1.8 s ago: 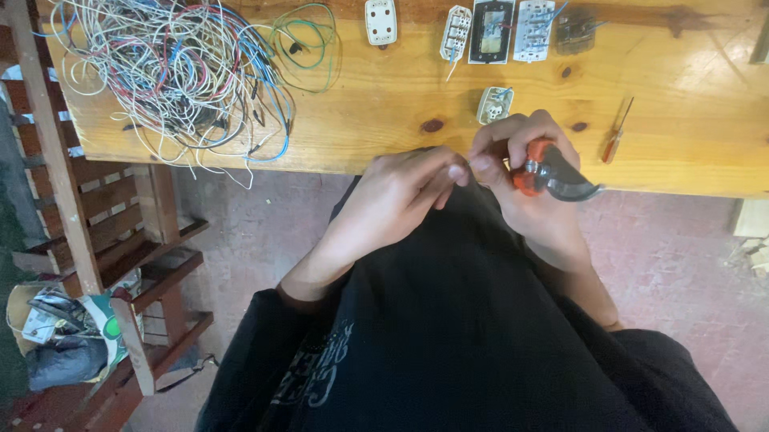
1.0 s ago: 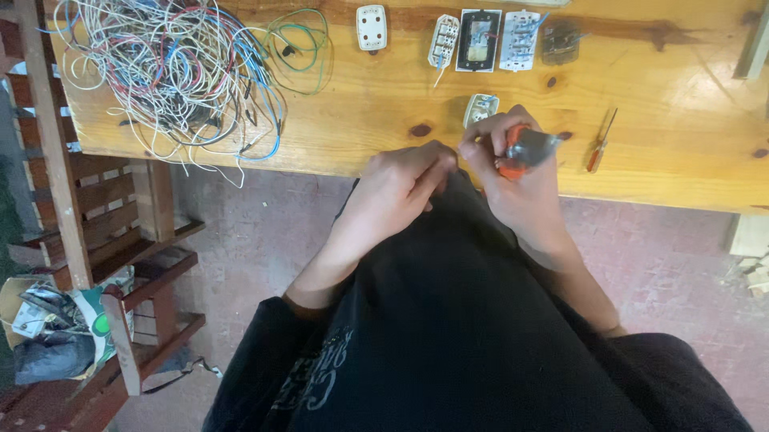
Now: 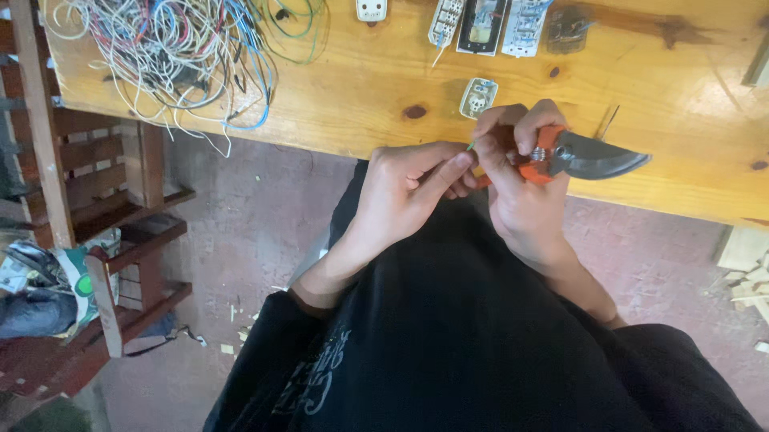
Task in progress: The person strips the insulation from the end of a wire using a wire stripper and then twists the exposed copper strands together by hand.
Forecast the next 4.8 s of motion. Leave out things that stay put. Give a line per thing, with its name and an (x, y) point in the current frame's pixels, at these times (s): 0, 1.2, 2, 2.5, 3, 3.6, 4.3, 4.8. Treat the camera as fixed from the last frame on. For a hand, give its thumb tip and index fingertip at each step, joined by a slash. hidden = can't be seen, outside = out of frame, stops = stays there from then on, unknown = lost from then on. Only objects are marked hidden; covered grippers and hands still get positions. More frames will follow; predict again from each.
orange-handled cutting shears: (556, 155) (435, 160) (440, 154) (440, 158) (440, 156) (469, 131) (488, 154) (479, 157)
short green wire: (470, 148) (404, 97) (407, 110) (404, 110) (400, 113) (393, 128) (407, 131) (403, 124)
left hand: (463, 154)/(475, 176) (395, 101)/(408, 109) (395, 111)/(400, 129) (391, 113)/(401, 122) (386, 122)/(396, 129) (370, 131)/(377, 135) (398, 146)/(408, 125) (390, 132)/(402, 124)
right hand: (489, 135)/(529, 150) (409, 173)/(419, 174) (417, 169)/(444, 147) (418, 166)/(431, 164) (404, 167)/(425, 170) (399, 135)/(440, 129) (436, 125)/(460, 141) (418, 112)/(449, 136)

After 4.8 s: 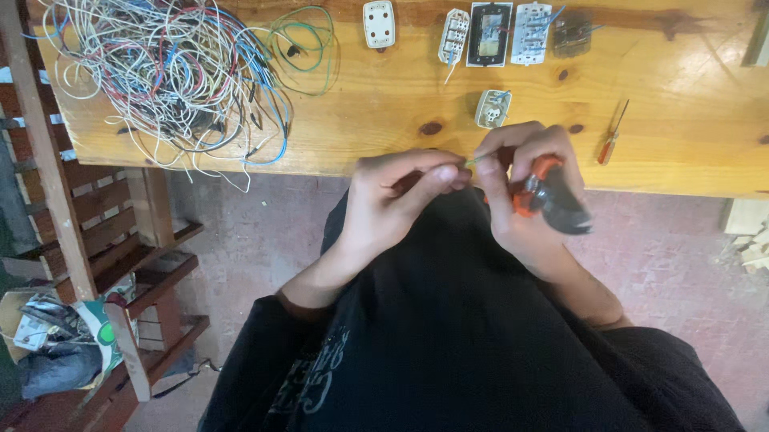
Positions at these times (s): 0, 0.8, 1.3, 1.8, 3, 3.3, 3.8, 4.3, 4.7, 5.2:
orange-handled cutting shears: (548, 190) (502, 179) (463, 178) (463, 179) (462, 173) (464, 173) (461, 175) (528, 173) (543, 194) (576, 206)
short green wire: (467, 164) (424, 127) (446, 152) (445, 158) (450, 162) (450, 164) (450, 162) (435, 173) (454, 178) (480, 180)
left hand: (455, 173)/(466, 165) (418, 135)/(425, 131) (431, 155)/(441, 165) (434, 158)/(444, 174) (438, 164)/(443, 177) (436, 163)/(443, 178) (437, 166)/(444, 178) (434, 175)/(441, 175) (450, 184)/(459, 182) (475, 192)/(488, 175)
right hand: (480, 151)/(515, 172) (464, 188)/(477, 179) (433, 182)/(457, 163) (428, 184)/(450, 167) (442, 180)/(460, 160) (450, 177)/(468, 163) (446, 186)/(457, 180) (444, 182)/(482, 177) (467, 174)/(503, 189) (501, 165)/(537, 191)

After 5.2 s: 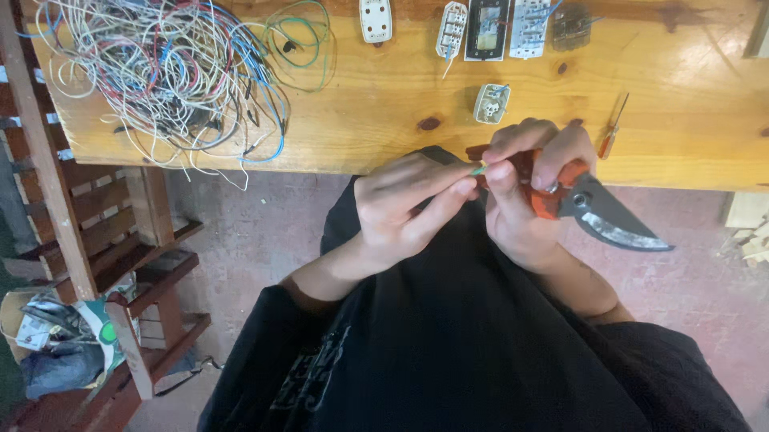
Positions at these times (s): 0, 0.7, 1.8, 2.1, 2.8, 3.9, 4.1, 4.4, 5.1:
orange-handled cutting shears: (574, 197) (551, 165) (637, 82) (498, 27) outside (573, 123) (584, 117) stops
short green wire: (476, 172) (477, 133) (426, 139) (395, 106) hidden (490, 98) (507, 125) (500, 162) (429, 165)
left hand: (471, 184)/(484, 166) (472, 140)/(478, 145) (417, 149)/(427, 150) (394, 114)/(397, 112) (375, 75)/(380, 75) (489, 111)/(495, 104) (504, 135)/(511, 124) (496, 174)/(497, 159) (423, 177)/(430, 161)
right hand: (497, 156)/(535, 182) (494, 118)/(523, 147) (575, 57)/(609, 64) (458, 28)/(489, 26) outside (564, 111)/(601, 124) (550, 84)/(553, 81) (504, 173)/(513, 155) (443, 158)/(441, 154)

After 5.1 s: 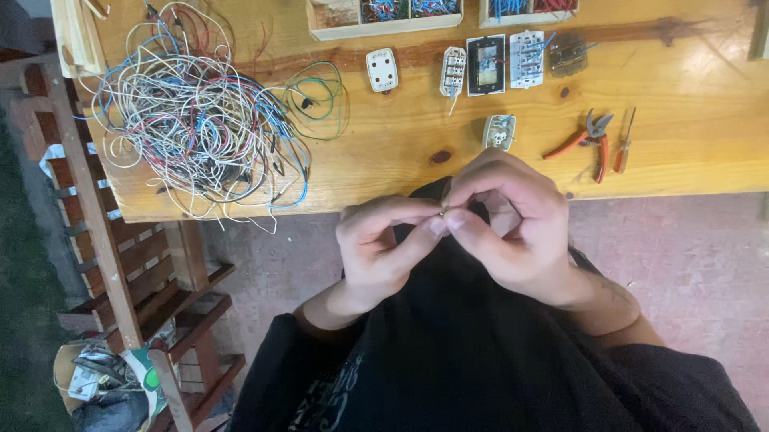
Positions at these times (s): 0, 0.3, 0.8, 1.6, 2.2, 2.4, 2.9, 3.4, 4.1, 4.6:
short green wire: (441, 212) (427, 215) (420, 226) (423, 229) (425, 232) (429, 236) (436, 220) (444, 221) (443, 219) (449, 225)
left hand: (437, 222)/(442, 208) (426, 226)/(429, 211) (421, 235)/(419, 219) (421, 232)/(421, 221) (426, 238)/(425, 239) (430, 241)/(434, 242) (434, 226)/(430, 226) (436, 222)/(447, 227) (438, 223)/(444, 217) (443, 228)/(451, 227)
right hand: (453, 207)/(451, 203) (436, 211)/(440, 207) (434, 238)/(435, 218) (419, 222)/(416, 219) (434, 241)/(419, 221) (434, 245)/(430, 230) (434, 219)/(446, 217) (446, 209)/(444, 213) (452, 208)/(445, 217) (457, 217)/(452, 224)

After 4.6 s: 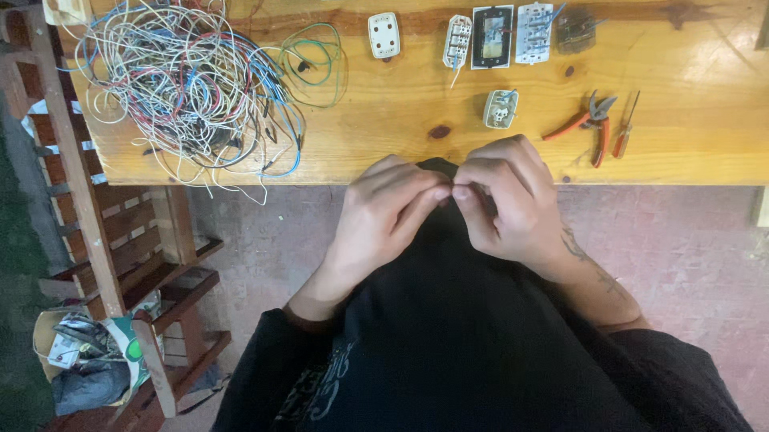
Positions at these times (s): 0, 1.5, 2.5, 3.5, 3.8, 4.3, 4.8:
short green wire: (452, 185) (447, 184) (455, 170) (473, 166) (487, 163) (521, 162) (502, 163)
left hand: (446, 187)/(454, 188) (436, 186)/(448, 181) (445, 178)/(453, 166) (466, 174)/(473, 158) (474, 172)/(486, 162) (507, 172)/(521, 159) (500, 171)/(500, 161)
right hand: (461, 176)/(454, 184) (458, 176)/(452, 182) (465, 162)/(457, 165) (485, 159)/(479, 167) (497, 158)/(496, 163) (533, 154)/(528, 159) (526, 158)/(527, 142)

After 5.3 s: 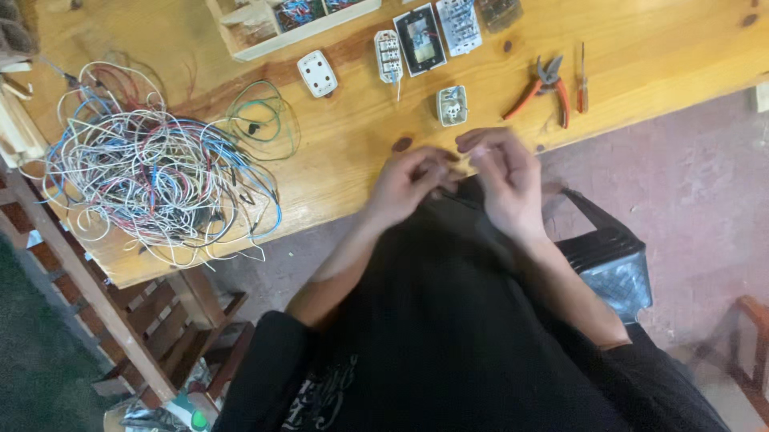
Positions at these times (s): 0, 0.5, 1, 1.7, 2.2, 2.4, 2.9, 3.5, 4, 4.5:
short green wire: (461, 157) hidden hidden (554, 139) (543, 161) (539, 166) (541, 169) (544, 171) (532, 178) (525, 191)
open white socket box with blue and white wires: (452, 106) (452, 106) (456, 103) (553, 104) (538, 126) (531, 133) (533, 140) (540, 139) (534, 152) (520, 166)
left hand: (454, 173)/(457, 168) (450, 143)/(421, 89) (465, 129)/(434, 93) (556, 162)/(481, 87) (549, 180)/(470, 99) (547, 184)/(468, 103) (547, 186)/(469, 107) (544, 183)/(474, 105) (536, 188)/(467, 117) (524, 197)/(451, 129)
right hand: (474, 146)/(465, 148) (509, 109)/(506, 108) (492, 114)/(487, 108) (554, 137)/(571, 137) (549, 160)/(562, 160) (545, 169)/(559, 172) (545, 171)/(559, 166) (551, 164)/(561, 166) (541, 176)/(548, 172) (531, 191)/(537, 184)

